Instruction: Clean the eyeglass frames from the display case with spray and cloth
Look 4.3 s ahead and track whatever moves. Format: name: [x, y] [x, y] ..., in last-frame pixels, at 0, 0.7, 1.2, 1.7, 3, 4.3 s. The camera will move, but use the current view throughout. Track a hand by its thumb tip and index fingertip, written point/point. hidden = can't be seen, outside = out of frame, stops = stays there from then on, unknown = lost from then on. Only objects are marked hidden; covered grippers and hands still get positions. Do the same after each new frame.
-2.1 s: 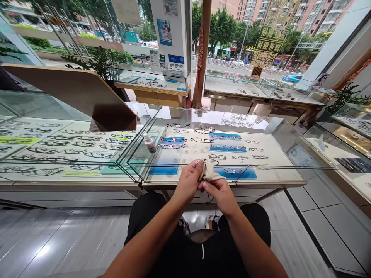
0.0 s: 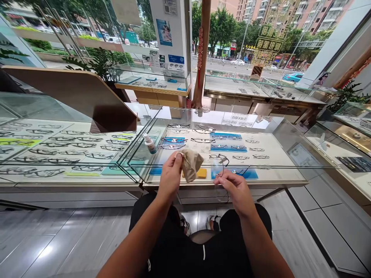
beige cleaning cloth: [191, 163] [203, 155] [195, 156] stops
thin reddish-brown eyeglasses: [221, 170] [229, 158] [218, 157] [206, 161] [205, 129] [206, 89]
left hand: [182, 154]/[188, 153] [211, 158]/[211, 161] [211, 166]/[208, 141] [209, 169]/[203, 151] [196, 133]/[191, 117] [200, 91]/[187, 69]
right hand: [219, 178]/[216, 187] [235, 169]/[229, 176] [230, 162]/[228, 175] [219, 157]/[219, 174] [222, 146]/[227, 128] [226, 94]/[229, 80]

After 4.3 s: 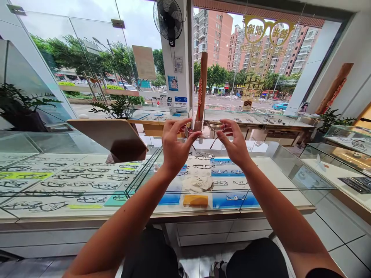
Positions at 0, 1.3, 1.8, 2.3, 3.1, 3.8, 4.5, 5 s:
thin reddish-brown eyeglasses: [205, 130] [204, 132] [202, 139] [200, 176] [198, 177] [198, 187] [197, 202] [202, 184]
left hand: [201, 132]/[193, 120] [196, 135]/[186, 124] [197, 146]/[185, 136] [195, 186]/[184, 178] [194, 189]/[185, 179] [196, 201]/[193, 189] [198, 212]/[195, 198] [197, 199]/[197, 194]
right hand: [218, 132]/[220, 122] [215, 136]/[217, 122] [217, 149]/[220, 135] [221, 182]/[219, 175] [218, 189]/[214, 183] [208, 201]/[205, 201] [207, 209]/[205, 212] [209, 194]/[207, 194]

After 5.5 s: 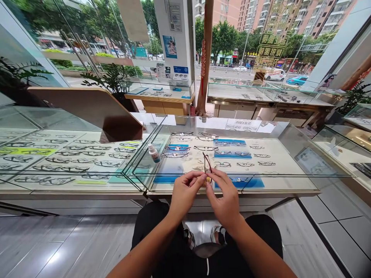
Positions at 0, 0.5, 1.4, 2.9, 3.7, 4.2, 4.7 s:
thin reddish-brown eyeglasses: [208, 169] [213, 163] [207, 154] [203, 150] stops
thin black eyeglasses: hidden hidden hidden [210, 130] [206, 120] stops
left hand: [207, 175]/[206, 177] [211, 161]/[209, 165] [205, 152]/[203, 155] [210, 131]/[208, 133] [205, 125]/[205, 126] [201, 123]/[202, 125] [203, 126]/[203, 127]
right hand: [210, 184]/[205, 174] [222, 175]/[219, 175] [238, 158]/[245, 168] [236, 151]/[243, 161] [205, 127]/[204, 131] [214, 122]/[212, 124] [214, 125]/[215, 120]

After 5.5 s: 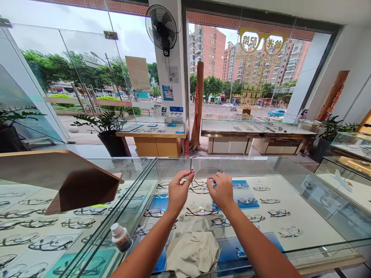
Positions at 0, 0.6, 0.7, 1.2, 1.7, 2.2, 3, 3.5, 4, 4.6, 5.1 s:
thin black eyeglasses: [197, 173] [209, 175] [209, 174] [210, 177] [212, 177] [217, 173] [209, 176] [205, 180] [208, 176] [212, 175] [214, 174]
small spray bottle with white top: [121, 237] [121, 237] [121, 237] [121, 237] [118, 232] [151, 185] [190, 180] [194, 183] [195, 184] [182, 172] [145, 175]
left hand: [194, 174]/[194, 173] [203, 181]/[203, 181] [203, 181]/[204, 181] [183, 212]/[176, 197] [129, 221]/[109, 217] [164, 182]/[160, 178] [183, 165]/[193, 182] [193, 172]/[194, 188] [197, 175]/[195, 190] [186, 167]/[187, 175] [155, 171]/[150, 171]
right hand: [209, 180]/[208, 182] [201, 186]/[198, 179] [202, 185]/[199, 180] [207, 180]/[201, 176] [210, 177]/[205, 175] [215, 174]/[210, 172] [207, 180]/[203, 184] [204, 185]/[201, 192] [208, 180]/[204, 187] [213, 175]/[209, 178] [216, 173]/[212, 176]

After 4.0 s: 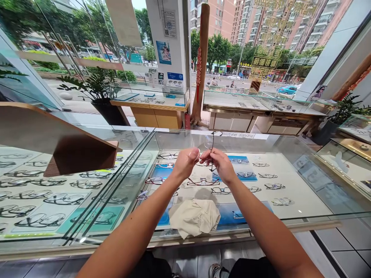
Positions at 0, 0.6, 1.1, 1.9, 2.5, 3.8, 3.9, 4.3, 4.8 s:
beige cleaning cloth: [195, 216] [195, 216] [195, 216] [195, 216] [195, 216] [208, 145] [208, 146] [202, 144] [201, 148]
thin black eyeglasses: [211, 150] [215, 149] [217, 148] [230, 141] [232, 142] [219, 149] stops
small spray bottle with white top: [195, 157] [181, 143] [140, 145] hidden hidden [138, 151] stops
left hand: [198, 147]/[195, 163] [186, 138]/[186, 147] [152, 141]/[146, 141] unknown
right hand: [210, 154]/[206, 160] [216, 148]/[211, 152] [219, 147]/[215, 149] [233, 139]/[231, 137] [235, 138]/[234, 136] [222, 146]/[215, 149] stops

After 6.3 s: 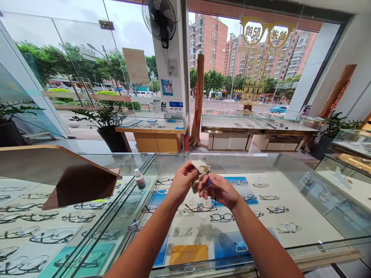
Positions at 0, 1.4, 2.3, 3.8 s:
left hand: [202, 169]/[201, 167] [203, 168]/[204, 178] [204, 171]/[206, 176] [204, 171]/[206, 166]

